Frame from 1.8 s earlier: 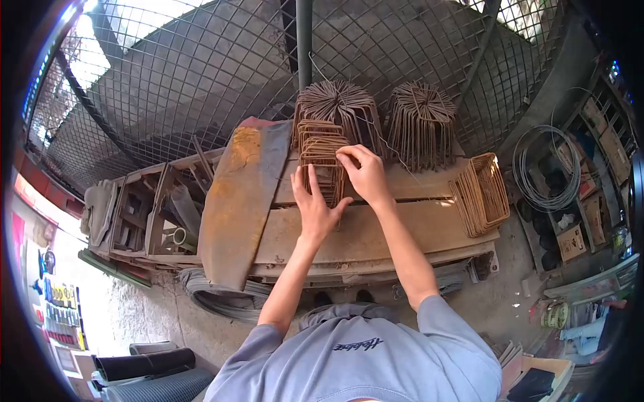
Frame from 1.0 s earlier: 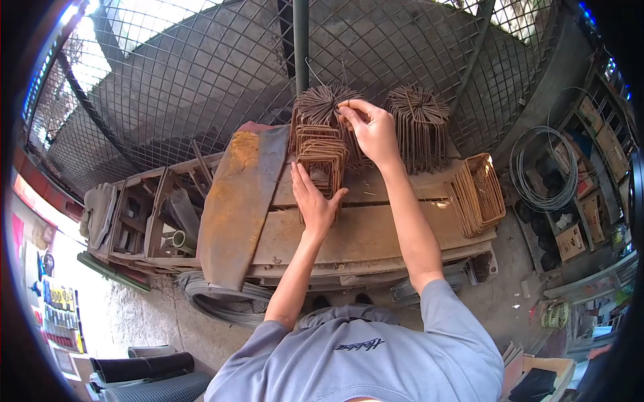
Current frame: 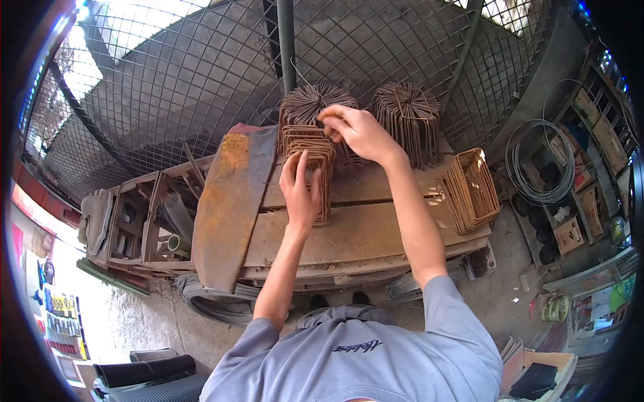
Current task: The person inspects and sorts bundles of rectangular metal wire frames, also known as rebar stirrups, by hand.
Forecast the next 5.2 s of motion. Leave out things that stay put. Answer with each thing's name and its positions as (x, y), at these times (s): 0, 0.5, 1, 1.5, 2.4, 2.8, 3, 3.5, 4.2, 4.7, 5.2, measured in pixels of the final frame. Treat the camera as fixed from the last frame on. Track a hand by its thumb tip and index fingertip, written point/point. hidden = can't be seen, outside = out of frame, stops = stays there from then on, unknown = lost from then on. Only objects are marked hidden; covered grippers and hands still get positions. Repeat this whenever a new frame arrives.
thin tie wire: (319, 119) (320, 129) (307, 120) (305, 109) (296, 142) (302, 152) (307, 164) (305, 175) (311, 185) (303, 174) (288, 164)
left hand: (315, 170)/(305, 151) (298, 153)/(295, 145) (298, 144)/(299, 138) (301, 126)/(300, 118) (292, 144)/(299, 140) (301, 156)/(307, 152) (306, 168)/(310, 163) (301, 181)/(303, 175) (307, 195)/(310, 186) (297, 181)/(300, 175) (284, 172)/(288, 168)
right hand: (327, 121)/(323, 119) (341, 106)/(344, 104) (311, 93)/(311, 95) (304, 95)/(304, 97) (328, 181)/(338, 169) (327, 171)/(331, 159) (330, 174)/(333, 163) (327, 175)/(333, 160) (303, 109)/(310, 101) (304, 93)/(305, 93) (313, 69)/(309, 68)

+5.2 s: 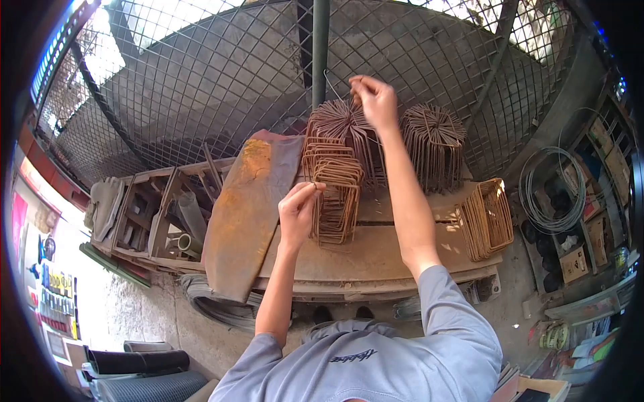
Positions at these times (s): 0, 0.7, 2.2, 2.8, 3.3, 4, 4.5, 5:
thin tie wire: (319, 182) (304, 153) (322, 173) (322, 159) (312, 137) (300, 136) (299, 142) (301, 149)
left hand: (314, 189)/(319, 186) (322, 175)/(325, 165) (333, 189)/(336, 180) (334, 175)/(338, 168) (332, 162)/(335, 155) (328, 167)/(329, 161) (328, 170)/(328, 164) (324, 174)/(326, 168)
right hand: (351, 86)/(346, 85) (339, 71)/(335, 70) (365, 109)/(383, 95) (360, 106)/(359, 102) (351, 161)/(350, 137) (343, 199)/(366, 175) (352, 193)/(370, 171) (348, 188)/(364, 164)

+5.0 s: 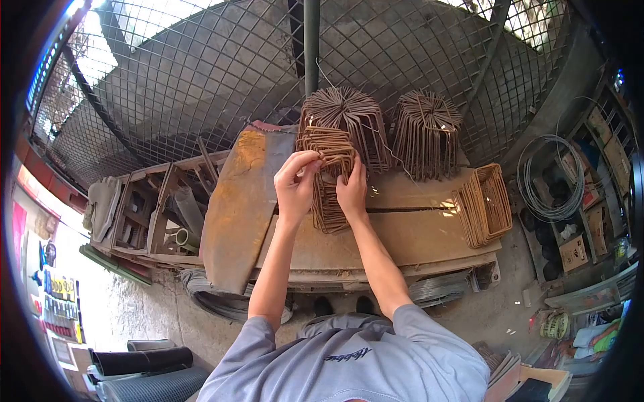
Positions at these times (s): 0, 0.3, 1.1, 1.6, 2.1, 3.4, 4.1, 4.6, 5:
thin tie wire: (292, 136) (296, 146) (278, 164) (334, 158) (340, 156) (354, 156) (351, 159) hidden hidden
left hand: (316, 161)/(318, 154) (315, 158)/(315, 151) (315, 179)/(313, 172) (334, 158)/(331, 149) (339, 155)/(338, 146) (344, 121)/(341, 112) (331, 83)/(330, 79) (325, 61)/(325, 59) (322, 65)/(323, 64)
right hand: (342, 175)/(358, 150) (342, 179)/(365, 152) (341, 195)/(360, 161) (338, 187)/(350, 156) (340, 185)/(350, 156) (363, 170)/(362, 163) (363, 170)/(363, 165) (322, 209)/(314, 189) (340, 171)/(338, 163)

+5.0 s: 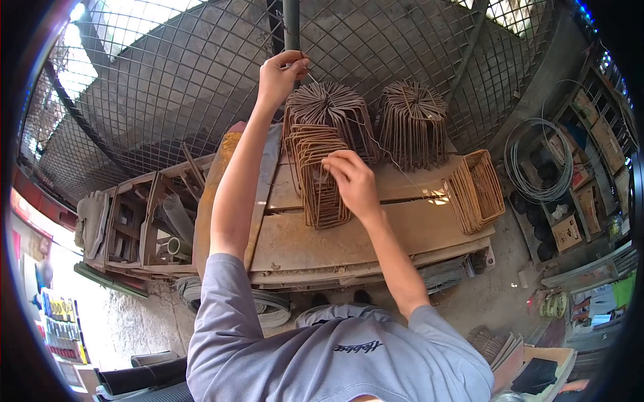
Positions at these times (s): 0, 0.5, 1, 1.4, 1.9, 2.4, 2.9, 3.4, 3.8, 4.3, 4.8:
thin tie wire: hidden hidden hidden hidden hidden hidden (367, 86) (320, 139) (287, 179) (282, 179) (282, 179)
left hand: (305, 61)/(306, 59) (312, 68)/(314, 66) (317, 68)/(317, 66) (319, 57)/(324, 62) (300, 58)/(302, 59) (311, 62)/(315, 65) (319, 66)/(322, 64) (296, 127)/(300, 116) (294, 194)/(296, 189) (473, 201)/(464, 197) (476, 193)/(467, 185)
right hand: (329, 167)/(327, 159) (324, 127)/(324, 128) (331, 143)/(330, 142) (336, 139)/(331, 144) (337, 139)/(334, 141) (324, 159)/(325, 158) (331, 174)/(330, 170) (335, 179)/(335, 164) (426, 183)/(429, 171) (495, 181)/(498, 175) (495, 180)/(496, 174)

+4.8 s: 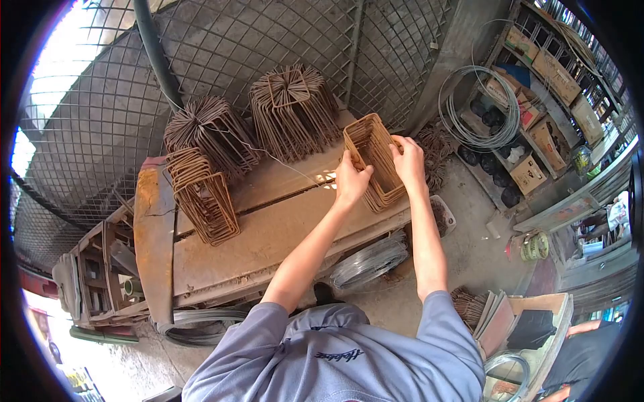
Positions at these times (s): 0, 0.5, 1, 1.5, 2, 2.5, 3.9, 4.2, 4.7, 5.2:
thin tie wire: (159, 213) (159, 213) hidden hidden hidden hidden (154, 211) (163, 197) (171, 198) (190, 202)
single rusty rectangular stirrup: (374, 156) (359, 149) (209, 232) (187, 235) (209, 216) (209, 211) (191, 217) hidden hidden hidden
left hand: (369, 167)/(357, 160) (343, 161)/(335, 155) (195, 257)/(186, 246) (173, 255)/(169, 246) (193, 233)/(190, 225) (196, 229)/(179, 217) (171, 213)/(166, 204) (181, 209)/(178, 204) (185, 210)/(182, 202) (193, 213)/(190, 205)
right hand: (393, 145)/(394, 137) (379, 140)/(382, 133) (222, 223)/(222, 214) (194, 229)/(197, 222) (222, 212)/(225, 204) (225, 208)/(230, 189) (262, 180)/(266, 159) (153, 178)/(147, 154) (168, 170)/(158, 167) (162, 107)/(160, 107)

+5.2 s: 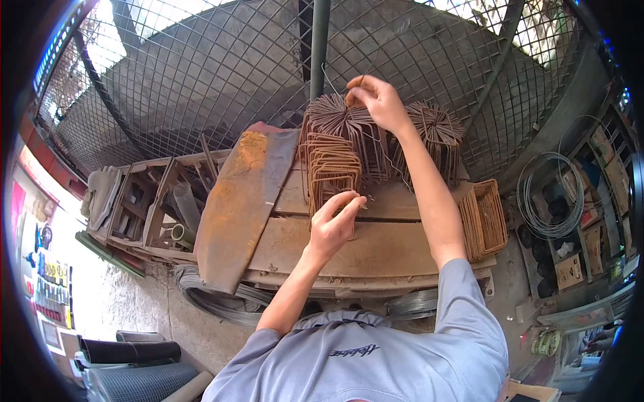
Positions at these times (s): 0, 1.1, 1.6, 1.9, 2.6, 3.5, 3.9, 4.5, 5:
thin tie wire: (362, 195) (356, 210) (357, 213) (361, 199) (374, 192) (350, 209) (354, 209) (358, 188) (352, 174)
left hand: (354, 205)/(362, 198) (343, 210)/(352, 197) (347, 209)/(353, 196) (356, 207)/(361, 195) (369, 199)/(373, 188) (347, 220)/(347, 212) (355, 225)/(355, 216) (348, 200)/(341, 183) (349, 193)/(335, 180)
right hand: (354, 89)/(348, 87) (360, 93)/(363, 93) (362, 96)/(367, 97) (372, 93)/(373, 91) (395, 96)/(393, 87) (352, 202)/(350, 180) (345, 215)/(344, 195) (362, 194)/(361, 185) (359, 178)/(358, 170)

